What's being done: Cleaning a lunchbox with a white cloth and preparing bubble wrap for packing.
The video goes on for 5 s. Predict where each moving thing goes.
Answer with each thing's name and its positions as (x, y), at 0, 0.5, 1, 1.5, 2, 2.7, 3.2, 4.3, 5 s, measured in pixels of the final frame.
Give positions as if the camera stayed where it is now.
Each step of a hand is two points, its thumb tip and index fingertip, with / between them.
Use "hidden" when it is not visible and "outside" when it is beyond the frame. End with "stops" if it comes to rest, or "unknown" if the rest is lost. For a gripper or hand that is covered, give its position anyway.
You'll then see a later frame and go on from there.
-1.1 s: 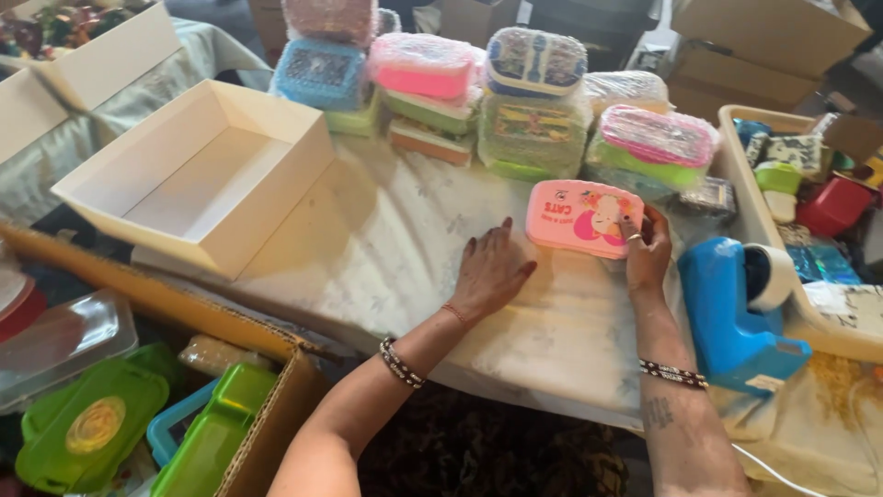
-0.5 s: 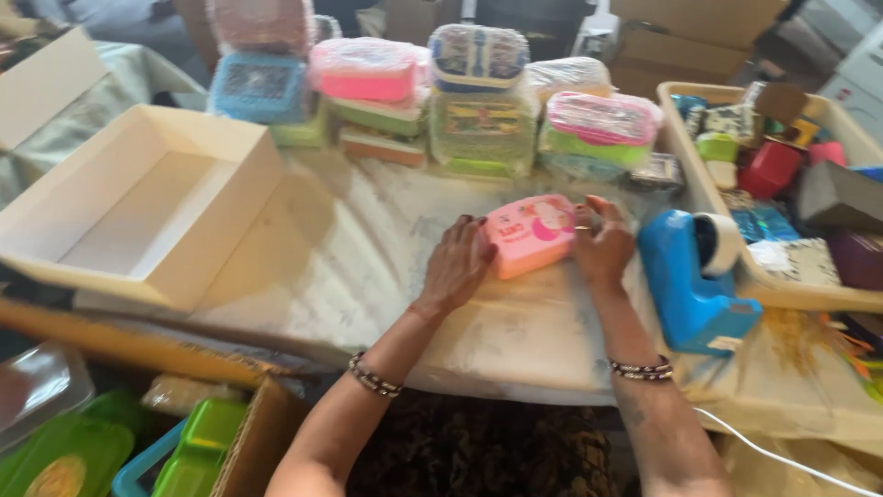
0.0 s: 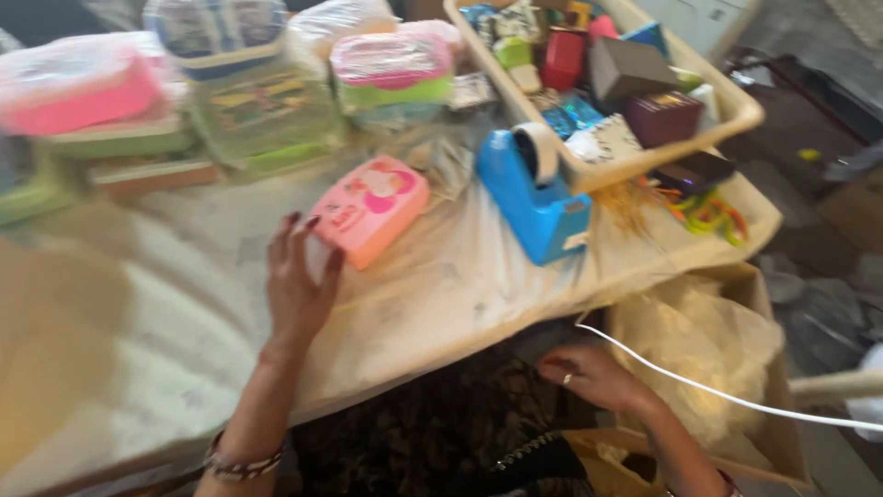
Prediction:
clear bubble wrap sheet: hidden hidden (629, 414) (534, 383) (499, 352) (499, 345) (255, 316) (283, 186) (303, 173)
crumpled bubble wrap scrap: hidden hidden hidden (602, 411) (590, 399) (682, 390) (785, 349) hidden hidden
left hand: (338, 251)/(313, 218) (445, 324)/(450, 307) (536, 412)/(541, 369) (502, 388)/(522, 384) (470, 358)/(484, 355) (450, 364)/(468, 350) (190, 323)/(195, 283) (351, 212)/(350, 192) (343, 184)/(346, 160)
right hand: (546, 374)/(543, 367) (666, 391)/(660, 359) (688, 393)/(684, 382) (594, 369)/(598, 341) (591, 393)/(589, 365) (687, 365)/(704, 352) (784, 360)/(817, 365) (350, 255)/(327, 203) (368, 176)/(357, 131)

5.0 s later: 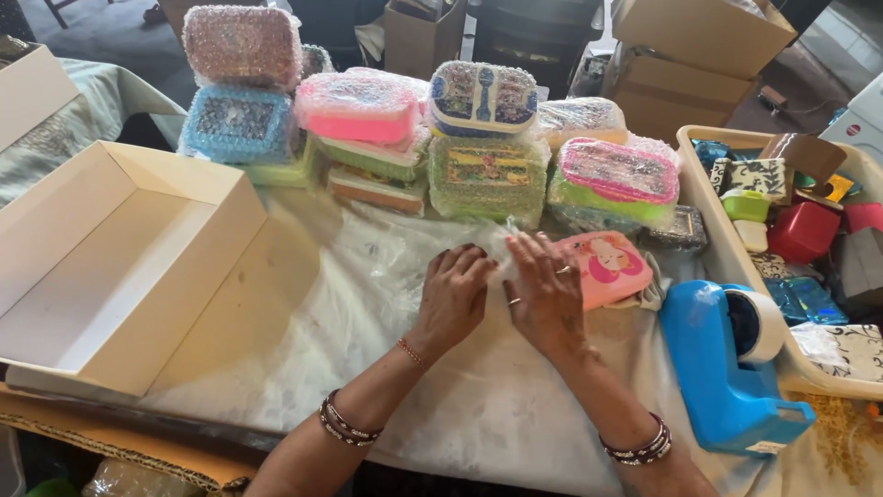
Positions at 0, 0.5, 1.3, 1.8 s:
clear bubble wrap sheet: (448, 262) (497, 252) (500, 263) (489, 298)
left hand: (481, 282)/(492, 262) (505, 291)/(491, 281) (498, 278)/(498, 259) (477, 264)/(477, 229)
right hand: (507, 282)/(512, 240) (557, 261)/(552, 250) (544, 291)/(536, 257) (531, 309)/(507, 291)

